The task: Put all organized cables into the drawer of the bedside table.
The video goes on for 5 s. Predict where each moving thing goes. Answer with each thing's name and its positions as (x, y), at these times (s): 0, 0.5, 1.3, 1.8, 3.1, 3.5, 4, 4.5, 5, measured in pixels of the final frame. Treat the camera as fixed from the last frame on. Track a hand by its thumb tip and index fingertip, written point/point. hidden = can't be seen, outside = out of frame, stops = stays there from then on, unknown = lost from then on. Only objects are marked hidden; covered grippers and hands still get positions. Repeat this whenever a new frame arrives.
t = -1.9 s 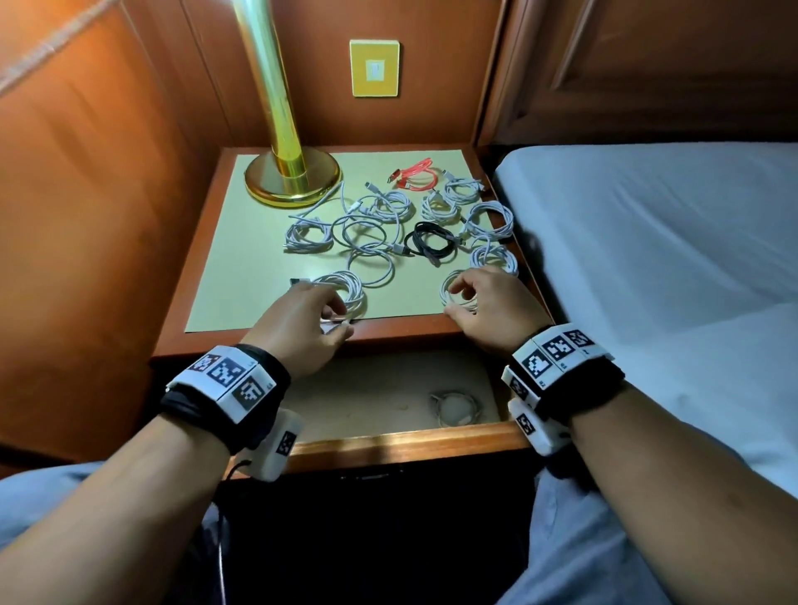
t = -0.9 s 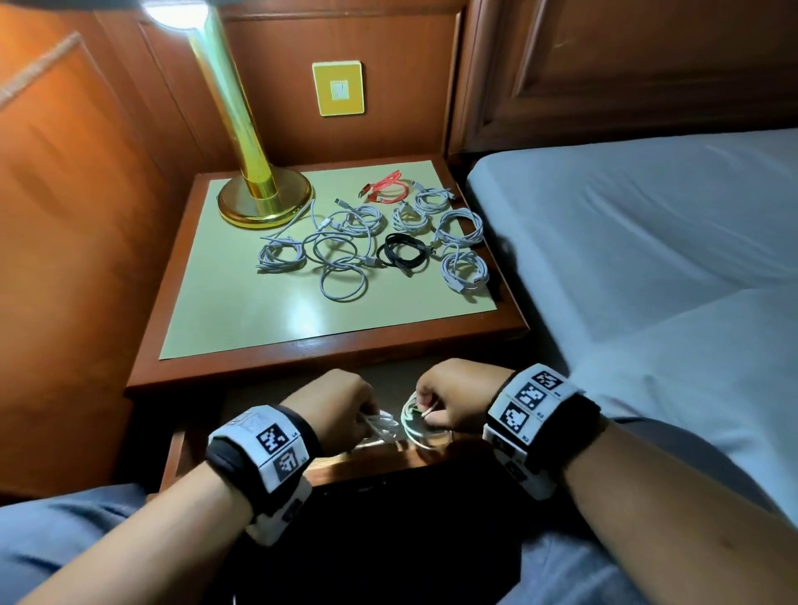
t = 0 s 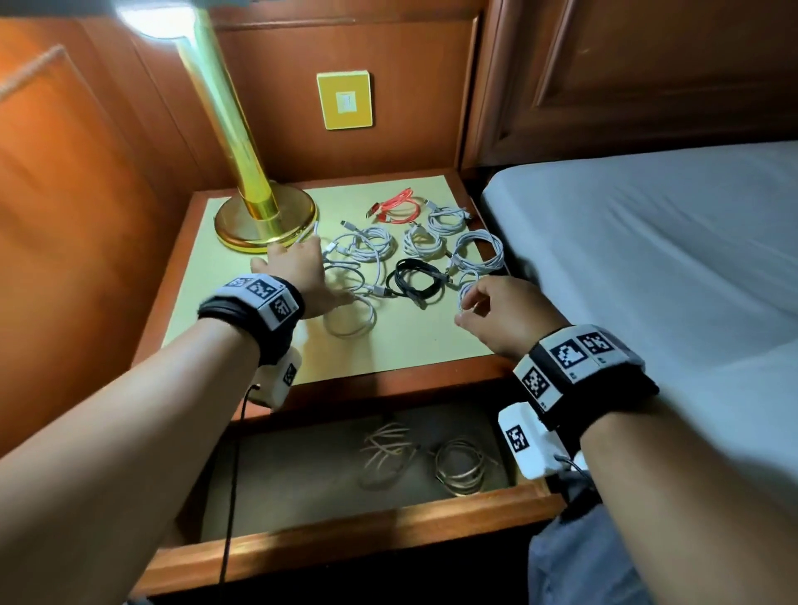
loosely looped white cable: (349, 293) (360, 294) (356, 309) (355, 349) (326, 470) (330, 486) (321, 499) stops
coiled white cable: (470, 294) (477, 303) (465, 322) (452, 346) (360, 472) (357, 475) (365, 476) stops
left hand: (362, 297)/(319, 256) (391, 334)/(352, 297) (359, 332)/(355, 309) (350, 381)/(347, 363) (296, 499)/(278, 499) (328, 512)/(303, 502) (257, 489)/(236, 485) (298, 409)/(279, 420) (293, 332)/(282, 310)
right hand: (455, 313)/(462, 307) (464, 333)/(478, 283) (474, 354)/(469, 339) (458, 385)/(457, 367) (366, 490)/(365, 487) (384, 479)/(356, 482) (378, 465)/(363, 460) (364, 408)/(364, 398) (415, 328)/(419, 279)

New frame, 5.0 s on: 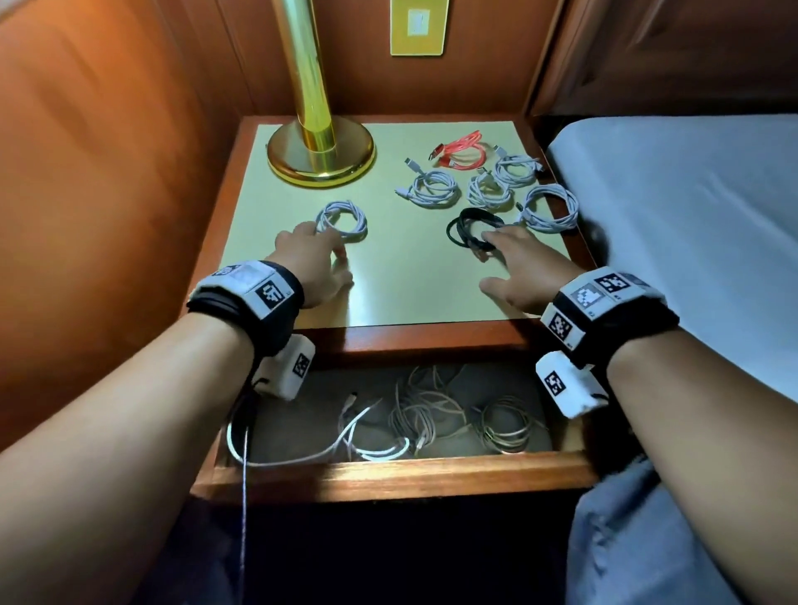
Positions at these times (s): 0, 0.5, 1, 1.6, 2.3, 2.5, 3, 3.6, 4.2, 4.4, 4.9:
small coiled white cable: (342, 221) (342, 224) (339, 279) (342, 428) hidden hidden hidden hidden hidden hidden hidden
coiled black cable: (475, 228) (470, 265) (447, 294) (433, 433) (421, 404) (442, 406) stops
coiled white cable: (489, 191) (489, 191) (489, 191) (489, 191) (489, 191) (489, 191) (489, 191) (493, 217) (386, 399) (368, 423) (369, 422)
wide coil of white cable: (549, 207) (549, 207) (549, 207) (549, 207) (549, 207) (549, 207) (549, 207) (549, 224) (472, 370) (457, 411) (484, 399)
left hand: (350, 274)/(338, 250) (339, 265)/(335, 232) (341, 298)/(328, 292) (339, 449)/(323, 455) (335, 429)/(321, 419) (332, 417)/(334, 409) (440, 308)/(437, 255) (481, 250)/(470, 217) (381, 446)/(359, 428) (359, 469)/(339, 451) (395, 350)/(389, 323)
right hand: (479, 282)/(486, 231) (471, 296)/(468, 274) (458, 314)/(457, 309) (448, 441)/(453, 435) (432, 433)/(443, 418) (428, 393)/(431, 383) (540, 282)/(561, 250) (552, 252)/(552, 243) (499, 409)/(502, 399) (480, 450)/(488, 439) (494, 324)/(499, 303)

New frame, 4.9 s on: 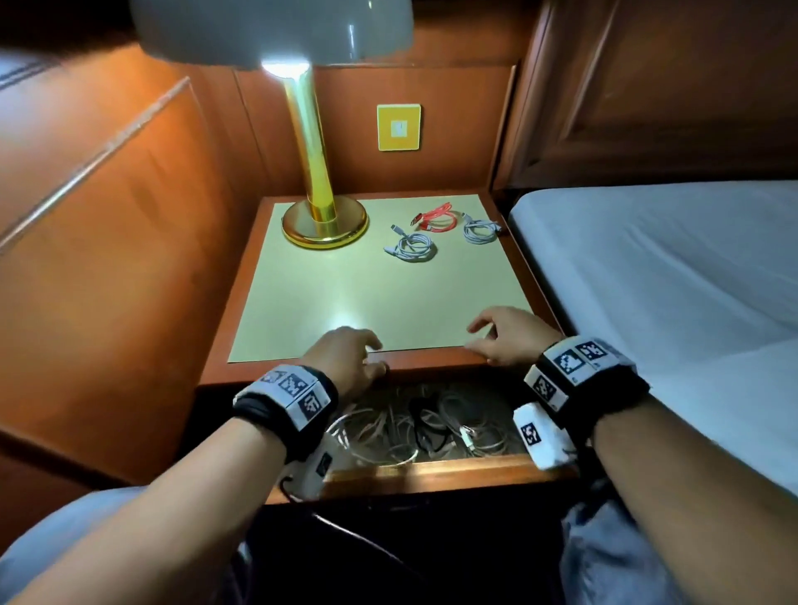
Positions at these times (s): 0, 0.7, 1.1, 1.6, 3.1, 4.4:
coiled white cable: (413, 246) (418, 248) (420, 267) (419, 271) (395, 420) (396, 429)
coiled white cable: (480, 230) (476, 228) (476, 230) (475, 229) (469, 418) (478, 421)
coiled red cable: (436, 220) (436, 220) (436, 220) (436, 220) (436, 220) (442, 260)
left hand: (384, 368)/(380, 349) (415, 279)/(409, 258) (409, 280)/(409, 265) (412, 283)/(408, 270) (398, 456)/(390, 434) (419, 267)/(415, 263)
right hand: (462, 346)/(466, 330) (459, 263)/(487, 212) (458, 263)/(486, 225) (455, 265)/(483, 229) (461, 439)/(483, 424) (477, 298)/(491, 258)

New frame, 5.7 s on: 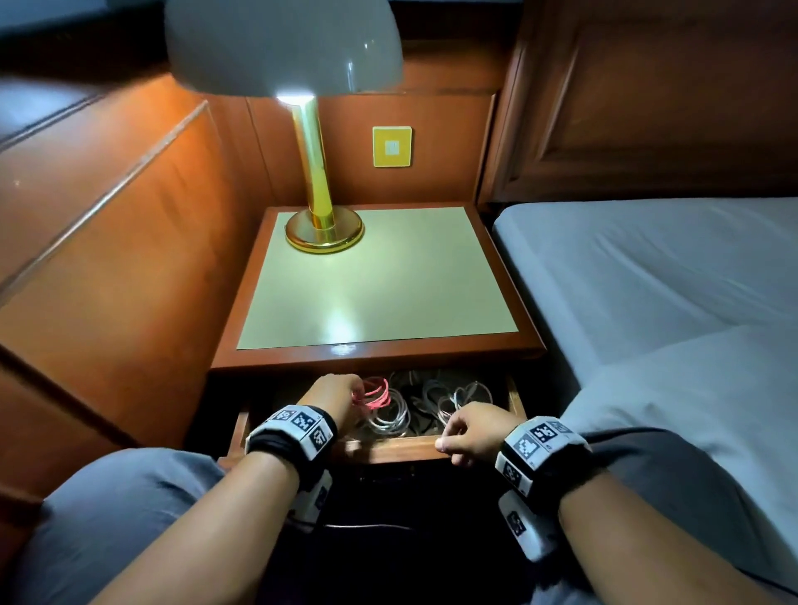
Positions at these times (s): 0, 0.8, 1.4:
wooden drawer: (384, 450) (382, 450) (382, 386)
left hand: (360, 411)/(365, 395) (325, 457)/(340, 382) (327, 391)/(332, 338)
right hand: (435, 444)/(444, 454) (441, 463)/(436, 366) (431, 393)/(434, 338)

